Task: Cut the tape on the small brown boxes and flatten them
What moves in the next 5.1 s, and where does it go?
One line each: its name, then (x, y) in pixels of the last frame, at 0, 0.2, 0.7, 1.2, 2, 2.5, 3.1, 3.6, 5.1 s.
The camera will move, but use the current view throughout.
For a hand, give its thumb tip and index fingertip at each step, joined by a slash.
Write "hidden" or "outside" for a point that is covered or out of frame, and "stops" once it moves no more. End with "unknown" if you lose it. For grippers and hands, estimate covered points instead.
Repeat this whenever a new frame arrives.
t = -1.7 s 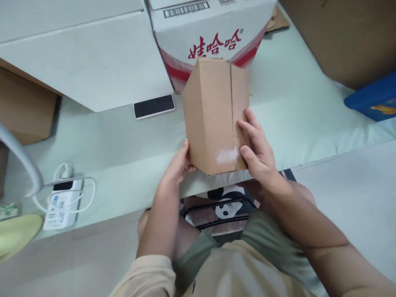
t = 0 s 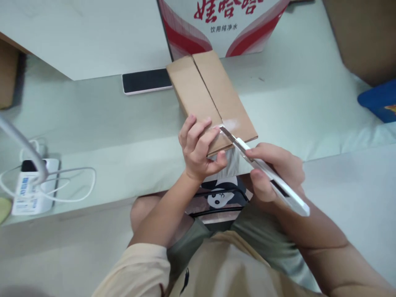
small brown cardboard box: (210, 101) (205, 98) (204, 109) (190, 113) (194, 108) (164, 105) (176, 93) (202, 102) (229, 140)
white utility knife: (266, 172) (259, 171) (252, 172) (261, 192) (245, 170) (271, 137) (238, 119) hidden hidden
left hand: (224, 154)/(219, 130) (224, 155)/(219, 131) (223, 155)/(219, 133) (221, 158)/(215, 132) (223, 156)/(216, 130) (198, 161)/(191, 132) (150, 133)/(131, 123) (154, 129)/(154, 125) unknown
right hand: (248, 167)/(240, 158) (244, 161)/(232, 158) (241, 163)/(228, 162) (246, 181)/(233, 179) (233, 162)/(222, 160) (250, 134)/(248, 123) (229, 143)/(231, 123) (221, 146)/(227, 139) (277, 109)/(264, 118)

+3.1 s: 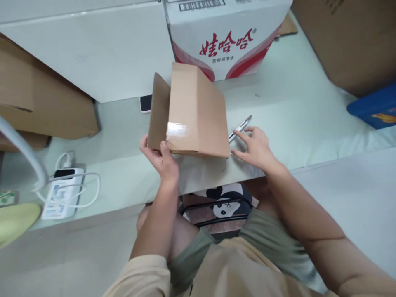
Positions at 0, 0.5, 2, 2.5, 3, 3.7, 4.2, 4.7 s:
small brown cardboard box: (191, 111) (210, 119) (222, 147) (238, 177) (236, 120) (314, 107) outside (275, 33)
white utility knife: (240, 129) hidden hidden hidden hidden (240, 138) stops
left hand: (166, 143)/(151, 135) (170, 140)/(168, 137) unknown
right hand: (232, 150)/(234, 132) (226, 153)/(231, 146) (272, 120)/(263, 128) (258, 130)/(256, 129) (281, 114)/(255, 119) (327, 139)/(323, 148) (320, 32)/(321, 37) (213, 108)/(209, 107)

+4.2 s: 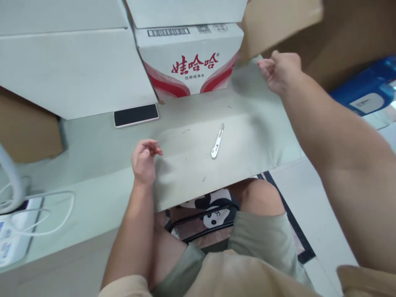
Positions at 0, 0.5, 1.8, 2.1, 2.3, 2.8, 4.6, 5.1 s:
small brown cardboard box: (278, 25) (245, 56) stops
small brown cardboard box: (26, 128) (26, 128) (146, 146) (167, 141) (171, 141) (186, 146) (193, 129) (189, 132)
left hand: (149, 148)/(154, 145) (112, 156)/(124, 155) (21, 195)/(42, 171) (84, 166)/(93, 142) (109, 155)/(111, 133) (119, 162)/(134, 150) unknown
right hand: (268, 60)/(269, 64) (189, 122)/(184, 121) (183, 155)/(174, 161) (217, 149)/(206, 145) (217, 141)/(205, 132) (223, 146)/(227, 123) (214, 168)/(205, 151) (224, 143)/(218, 141)

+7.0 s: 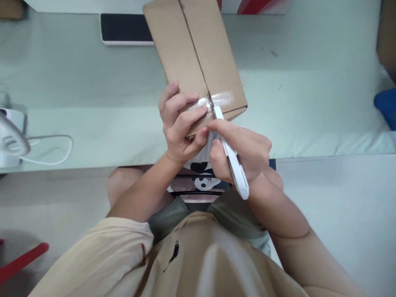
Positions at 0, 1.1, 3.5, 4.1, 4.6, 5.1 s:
small brown cardboard box: (197, 62) (194, 64) (188, 105) (186, 85) (185, 88) (329, 34)
white utility knife: (229, 150) (279, 119) (238, 102) stops
left hand: (204, 132)/(200, 114) (188, 134)/(190, 115) unknown
right hand: (217, 137)/(200, 130) (250, 119)/(254, 99) (276, 98)/(259, 115) (257, 92)/(242, 94) (241, 100)/(233, 102) unknown

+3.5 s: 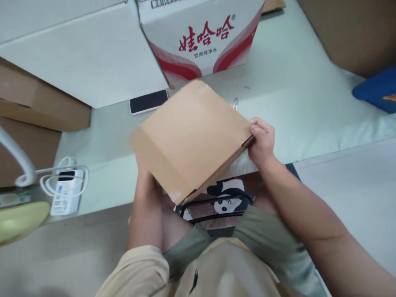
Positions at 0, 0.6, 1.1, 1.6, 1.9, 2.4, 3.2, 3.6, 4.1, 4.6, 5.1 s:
small brown cardboard box: (192, 140) (188, 126) (190, 127) (279, 74) (386, 9) (279, 19) stops
small brown cardboard box: (53, 103) (53, 103) (53, 103) (53, 103) (53, 103) (53, 103) (53, 103) (39, 94) (56, 98) (157, 150) (190, 141)
right hand: (251, 123)/(247, 135) (238, 121)/(231, 121) (227, 130)/(225, 129) unknown

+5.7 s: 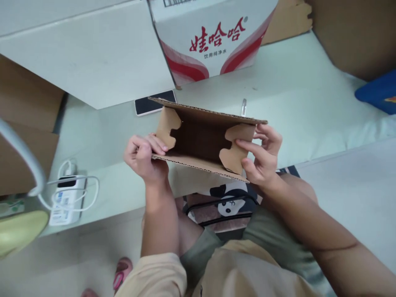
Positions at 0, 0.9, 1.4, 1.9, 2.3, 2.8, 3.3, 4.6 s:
small brown cardboard box: (206, 139) (209, 131) (198, 131) (201, 104) (218, 113) (211, 123) (204, 132) (202, 122)
white utility knife: (244, 108) (244, 108) (244, 108) (244, 108) (244, 108) (244, 108) (242, 117) (291, 122)
left hand: (139, 133)/(147, 157) (174, 134)/(171, 118) (160, 132)/(157, 120) (172, 134)/(181, 135) (193, 139)/(203, 148) (192, 140)/(192, 139) (201, 159)/(208, 137) (244, 153)/(231, 134)
right hand: (243, 158)/(234, 143) (244, 156)/(241, 134) (253, 127)/(245, 119) (250, 152)/(238, 120) (254, 153)/(240, 126) (242, 158)/(231, 140) (242, 135)/(236, 124) (319, 146)/(313, 129)

